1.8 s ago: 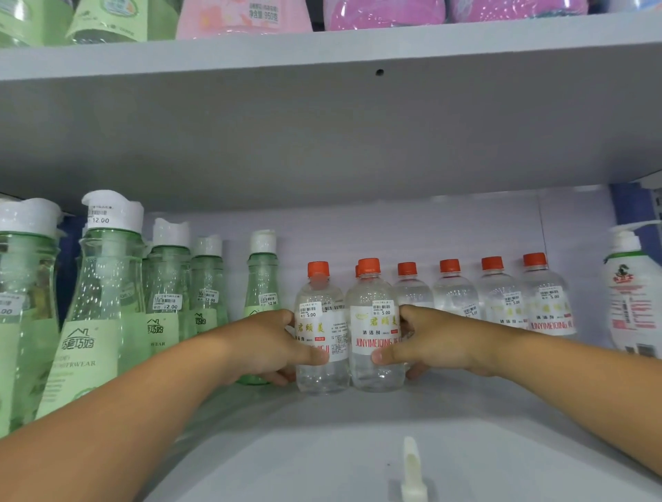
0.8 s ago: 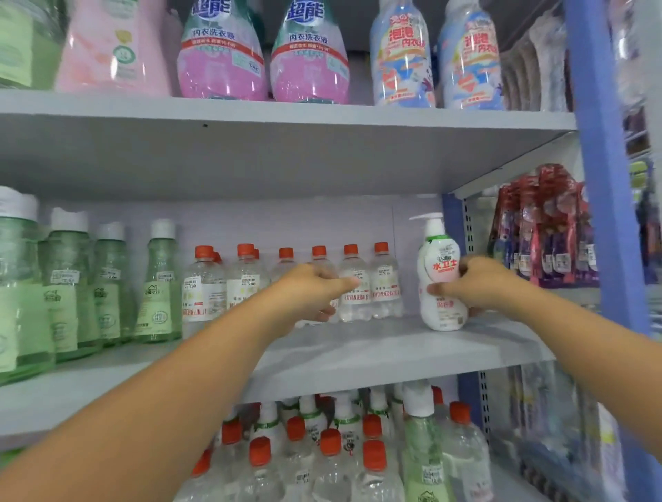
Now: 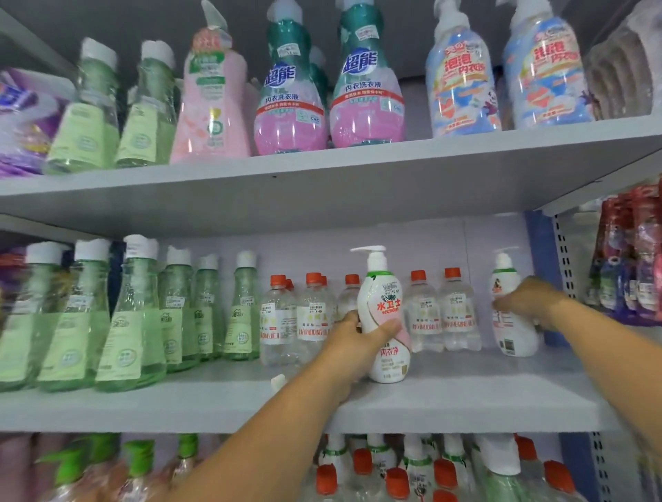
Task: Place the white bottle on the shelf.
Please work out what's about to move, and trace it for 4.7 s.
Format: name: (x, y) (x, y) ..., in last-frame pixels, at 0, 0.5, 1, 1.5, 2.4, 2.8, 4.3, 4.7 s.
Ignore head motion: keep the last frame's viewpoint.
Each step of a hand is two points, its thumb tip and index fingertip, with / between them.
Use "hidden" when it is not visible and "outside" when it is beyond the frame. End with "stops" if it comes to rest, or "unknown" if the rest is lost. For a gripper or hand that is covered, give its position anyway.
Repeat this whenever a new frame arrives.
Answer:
white pump bottle: (384, 321) (382, 320) outside outside stops
white pump bottle: (512, 311) (465, 329) outside outside outside stops
green bottle with white pump: hidden hidden (225, 476) (225, 476) (225, 476) (233, 488) outside outside
green bottle with white pump: (504, 476) (504, 476) (504, 476) (504, 476) outside outside outside outside
left hand: (396, 322)/(383, 315) (403, 329)/(384, 307) outside outside (216, 465)/(208, 456) (239, 404)/(232, 411) outside/(209, 491) outside
right hand: (488, 307)/(508, 302) (435, 311)/(442, 300) outside outside (468, 473)/(486, 458) outside/(502, 498) outside outside

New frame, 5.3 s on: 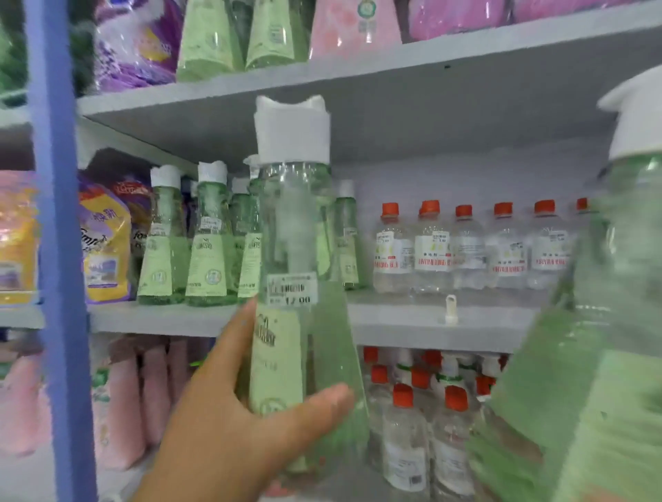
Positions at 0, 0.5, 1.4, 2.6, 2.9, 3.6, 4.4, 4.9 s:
green bottle with white pump: (292, 353) (215, 244) (216, 249) (332, 243) (326, 244) (320, 232) (321, 238) (321, 238)
green bottle with white pump: (488, 344) (343, 227) (337, 244) (330, 234) stops
peach bottle with green pump: (218, 411) (218, 411) (218, 411) (218, 411) (218, 411) (218, 411) (220, 425) (219, 424)
peach bottle with green pump: (270, 409) (270, 409) (270, 409) (270, 409) (270, 409) (270, 409) (270, 428) (270, 429)

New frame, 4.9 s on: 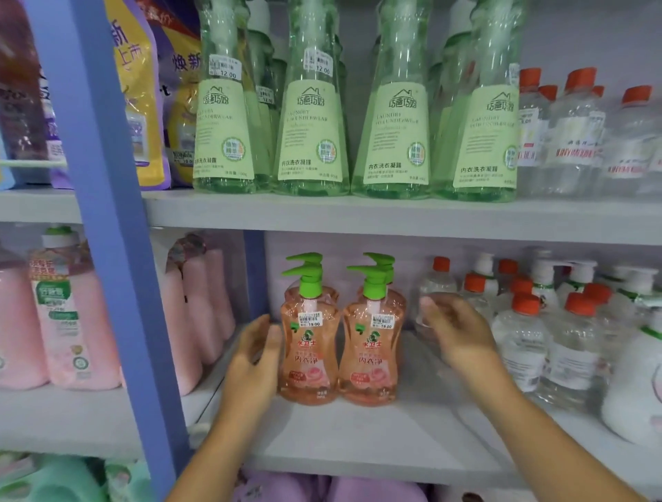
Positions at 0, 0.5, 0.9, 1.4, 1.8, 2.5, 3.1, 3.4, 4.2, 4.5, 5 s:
white pump bottle: (637, 383) (637, 383) (637, 383) (637, 383) (637, 383) (637, 383) (655, 374) (626, 385) (520, 348) stops
clear bottle with red cap: (519, 347) (519, 347) (519, 347) (519, 347) (519, 347) (519, 347) (519, 347) (519, 347) (520, 347) (516, 352) outside
peach bottle with green pump: (388, 305) (387, 297) (367, 292) (362, 306) stops
left hand: (278, 327)/(274, 317) (312, 337)/(293, 313) (313, 347)/(290, 311) (314, 353)/(304, 322) (315, 350)/(302, 316) (320, 357)/(296, 345) outside/(646, 355) outside/(630, 372) (561, 368)/(542, 335) (574, 379)/(522, 338) unknown
right hand: (424, 302)/(424, 301) (375, 268)/(367, 265) (389, 263)/(381, 261) (353, 357)/(369, 314) (352, 355)/(368, 318) (424, 361)/(438, 324) outside outside outside outside unknown

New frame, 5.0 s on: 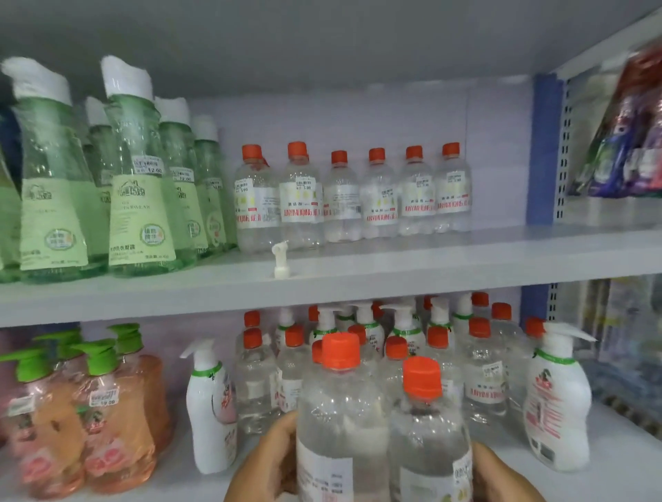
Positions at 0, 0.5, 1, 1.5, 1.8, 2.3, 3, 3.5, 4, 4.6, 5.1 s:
clear bottle with red cap: (323, 326) (418, 163) (382, 192) (366, 196) (357, 198) (346, 201) (347, 199) (347, 199) (350, 196) (347, 189) (347, 189)
clear bottle with red cap: (484, 335) (635, 127) (449, 186) (409, 193) (406, 193) (391, 193) stops

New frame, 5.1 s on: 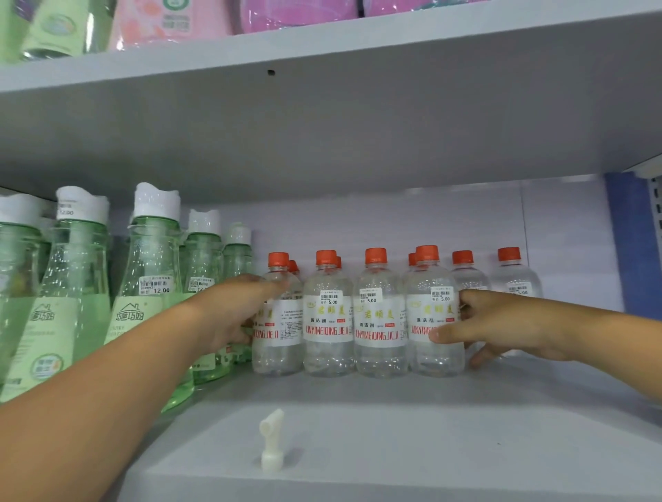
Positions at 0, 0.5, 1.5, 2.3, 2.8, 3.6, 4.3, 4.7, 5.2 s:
clear bottle with red cap: (433, 312) (434, 312) (479, 320) stops
clear bottle with red cap: hidden hidden outside outside outside outside (524, 309) (508, 311) (507, 311)
clear bottle with red cap: hidden hidden outside outside outside outside (591, 307) (581, 307) (577, 305)
left hand: (295, 284)/(284, 289) (297, 281)/(277, 289) (203, 359)/(190, 316) outside outside outside/(596, 310) (546, 280)/(466, 241) (518, 270)/(484, 249) (523, 258)/(475, 246)
right hand: (431, 340)/(428, 318) (432, 340)/(428, 318) outside/(615, 362) outside outside outside (578, 330)/(566, 327) (544, 292)/(542, 289) (543, 271)/(538, 265)

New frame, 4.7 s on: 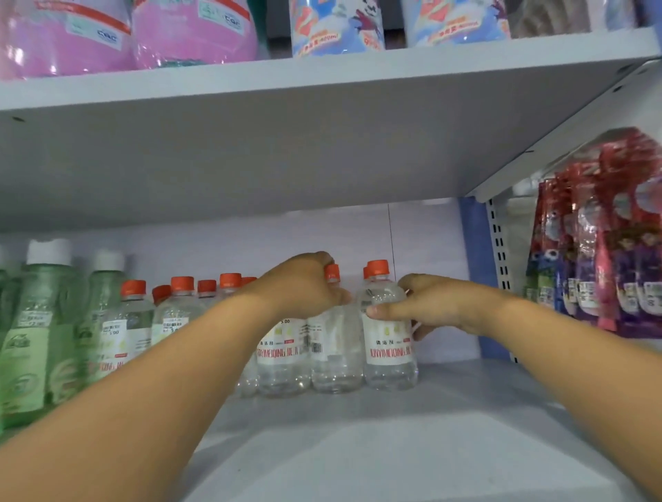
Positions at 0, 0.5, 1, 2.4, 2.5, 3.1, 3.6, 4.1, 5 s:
left hand: (354, 291)/(336, 271) (358, 280)/(327, 268) (343, 269)/(336, 248) (349, 274)/(336, 264) (349, 274)/(336, 262) (350, 281)/(333, 254) outside outside outside
right hand: (367, 312)/(378, 307) (370, 292)/(378, 285) (369, 295)/(378, 280) (374, 301)/(380, 284) (373, 299)/(379, 286) (375, 305)/(380, 291) outside/(532, 439) outside outside

